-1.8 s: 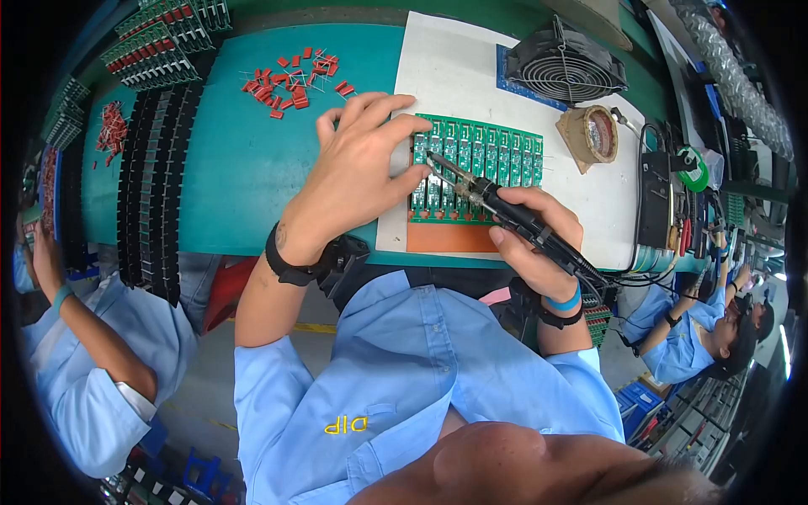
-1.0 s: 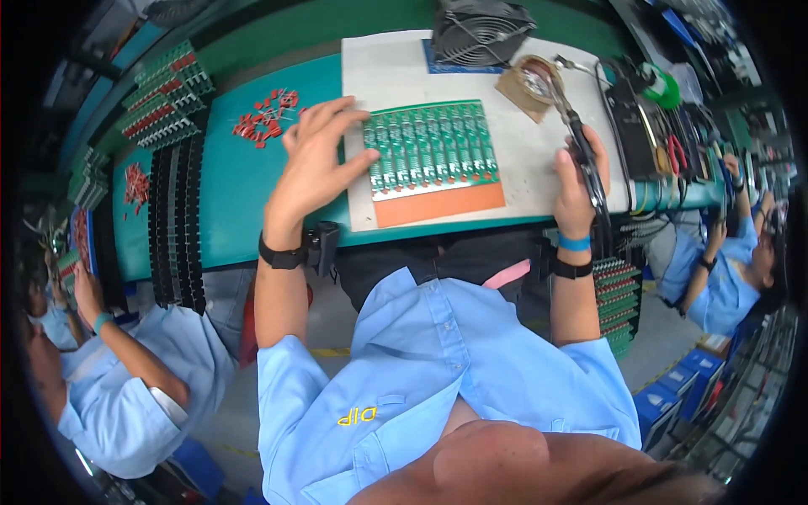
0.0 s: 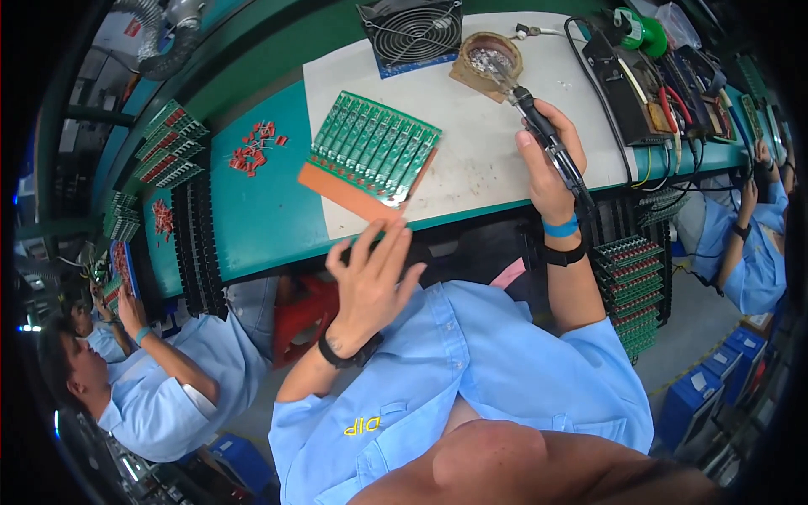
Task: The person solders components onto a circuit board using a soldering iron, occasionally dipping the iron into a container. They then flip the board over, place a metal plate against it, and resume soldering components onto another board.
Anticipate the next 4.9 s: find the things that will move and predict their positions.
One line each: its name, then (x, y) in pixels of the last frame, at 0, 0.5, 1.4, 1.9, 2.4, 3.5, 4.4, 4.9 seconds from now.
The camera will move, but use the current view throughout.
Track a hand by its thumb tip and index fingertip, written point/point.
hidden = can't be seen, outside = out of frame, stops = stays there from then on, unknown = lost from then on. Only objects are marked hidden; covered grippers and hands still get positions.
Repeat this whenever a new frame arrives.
black soldering iron: (540, 129) (517, 206) (506, 206) (516, 200) (556, 133) (504, 143) (497, 150) (489, 186)
green circuit board panel: (374, 148) (375, 148) (377, 146) (376, 144) (373, 144) (342, 128) stops
metal plate with orange padded side: (369, 165) (366, 167) (366, 167) (365, 164) (360, 163) (328, 140) stops
left hand: (419, 269)/(406, 234) (395, 181)/(402, 135) (400, 181)/(422, 151) (402, 182)/(423, 151) (405, 216)/(404, 187) (374, 49)/(348, 1) (341, 180)/(312, 129) (360, 202)/(327, 163)
right hand: (522, 133)/(537, 103) (507, 224)/(508, 188) (501, 225)/(496, 192) (508, 220)/(506, 185) (533, 152)/(552, 113) (488, 158)/(494, 124) (489, 169)/(491, 138) (483, 217)/(483, 173)

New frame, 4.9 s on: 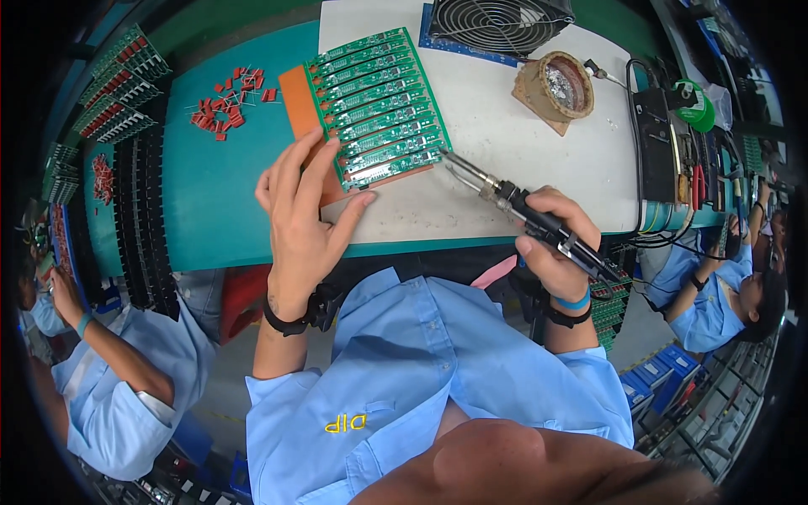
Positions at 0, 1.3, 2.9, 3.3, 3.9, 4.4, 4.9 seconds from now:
black soldering iron: (530, 217) (521, 198) (519, 169) (519, 168) (603, 166) (587, 174) (522, 210)
green circuit board panel: (377, 110) hidden (380, 106) (381, 106) (380, 102) (385, 119) (388, 127)
right hand: (517, 249)/(526, 200) (507, 220)/(511, 180) (501, 191)/(504, 149) (499, 191)/(503, 148) (580, 178)/(606, 149) (562, 189)/(588, 152) (505, 230)/(510, 190)

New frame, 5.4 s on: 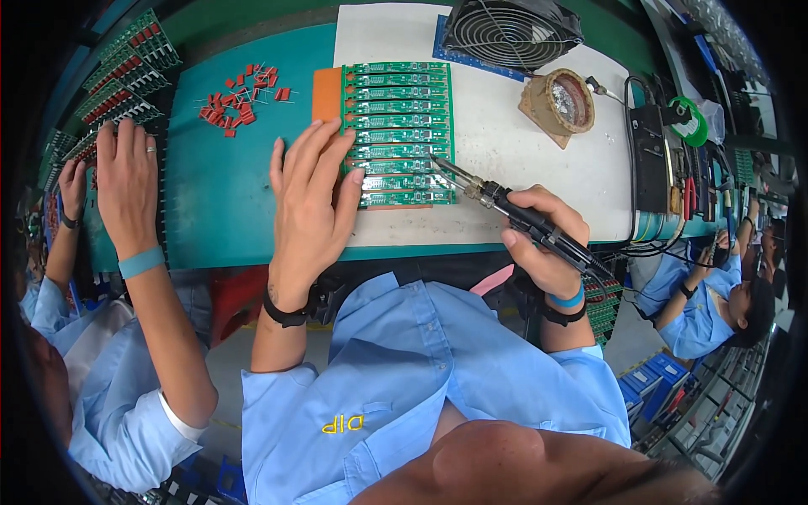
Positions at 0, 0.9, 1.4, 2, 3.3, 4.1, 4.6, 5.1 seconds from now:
black soldering iron: (519, 215) (523, 206) (519, 201) (530, 193) (570, 172) (520, 177) (598, 180) (576, 188)
green circuit board panel: (398, 134) (398, 134) (397, 135) (395, 137) (398, 137) (398, 137) (403, 129) (404, 153)
right hand: (503, 236)/(510, 197) (508, 226)/(516, 188) (506, 222)/(511, 184) (513, 215)/(521, 176) (549, 190)/(574, 152) (502, 199)/(509, 158) (568, 203)/(595, 173) (551, 200)/(579, 168)

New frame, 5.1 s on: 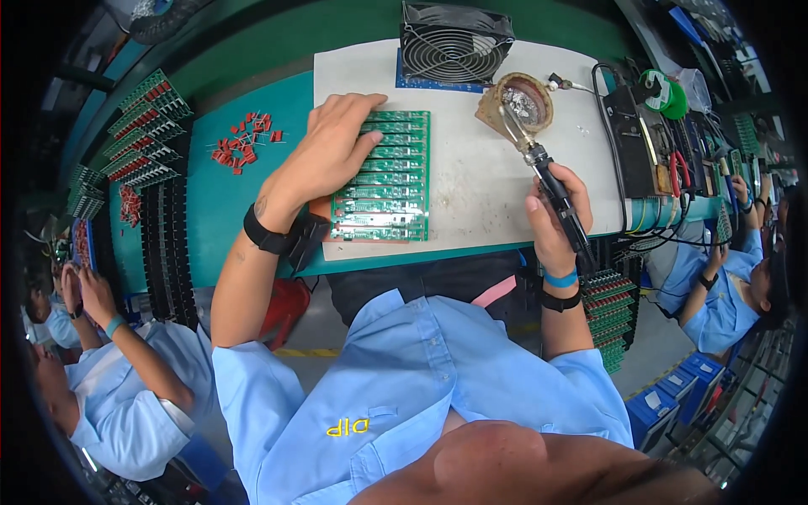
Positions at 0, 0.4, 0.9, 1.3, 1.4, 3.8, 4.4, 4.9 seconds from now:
black soldering iron: (549, 183) (509, 212) (498, 201) (497, 201) (497, 201) (520, 177) (504, 197) (495, 192)
left hand: (370, 132)/(378, 99) (352, 199)/(350, 153) (345, 206)/(339, 173) (345, 206)/(339, 173) (345, 206)/(339, 173) (347, 211)/(343, 180) (343, 206)/(336, 177) unknown
right hand: (525, 198)/(550, 162) (497, 230)/(498, 194) (489, 223)/(490, 187) (487, 224)/(493, 186) (487, 224)/(494, 185) (509, 201)/(522, 166) (499, 219)/(509, 184) (487, 219)/(491, 183)

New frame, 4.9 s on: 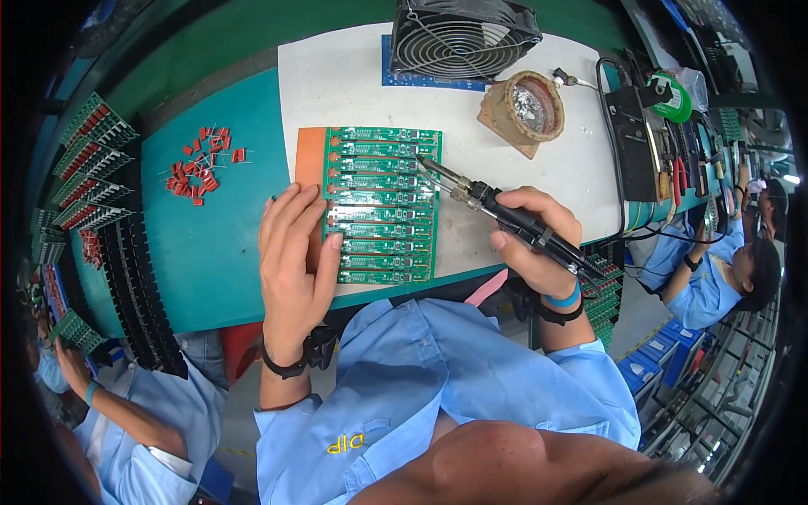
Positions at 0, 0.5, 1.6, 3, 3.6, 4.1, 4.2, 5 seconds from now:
black soldering iron: (508, 216) (577, 205) (584, 180) (564, 145) stops
green circuit board panel: (396, 207) (405, 208) (217, 7) stops
metal plate with orange padded side: (354, 202) (352, 200) (352, 199) (358, 188) (380, 202) (441, 219) (446, 201) (403, 157)
green circuit board panel: (96, 215) (96, 215) (96, 215) (140, 183) (204, 134) (252, 133) (248, 135) (334, 196)
right hand: (492, 238)/(498, 199) (531, 212)/(552, 174) (570, 179)/(575, 160) (303, 238)/(287, 144) (373, 259)/(298, 164) (448, 281)/(408, 241) (492, 266)/(465, 228) (420, 188)/(434, 108)

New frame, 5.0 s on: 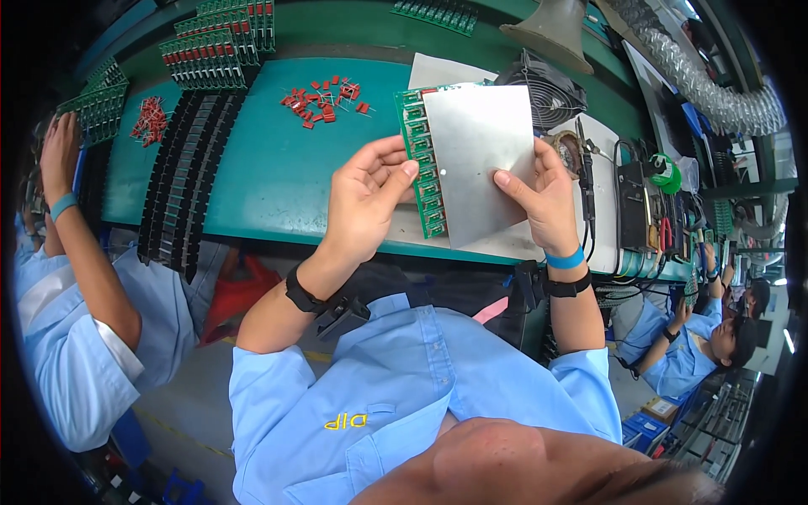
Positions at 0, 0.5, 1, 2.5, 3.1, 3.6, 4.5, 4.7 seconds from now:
metal plate with orange padded side: (480, 162) (485, 159) (488, 163) (483, 263) (483, 263) (544, 176) (518, 188) (519, 186)
green circuit board panel: (436, 162) (440, 164) (446, 169) (479, 235) (488, 231) (509, 144) (477, 200) (477, 198)
left hand: (412, 164)/(411, 140) (421, 170)/(419, 145) (447, 176)/(431, 147) (443, 218)/(464, 192) (448, 205)/(472, 168) (499, 185)/(487, 154) (471, 173)/(468, 173) (472, 172)/(467, 173)
right hand: (496, 176)/(513, 134) (496, 173)/(510, 135) (500, 179)/(521, 141) (476, 310)/(491, 274) (507, 269)/(516, 253) (580, 177)/(570, 165) (548, 162)/(528, 165) (544, 162)/(526, 163)

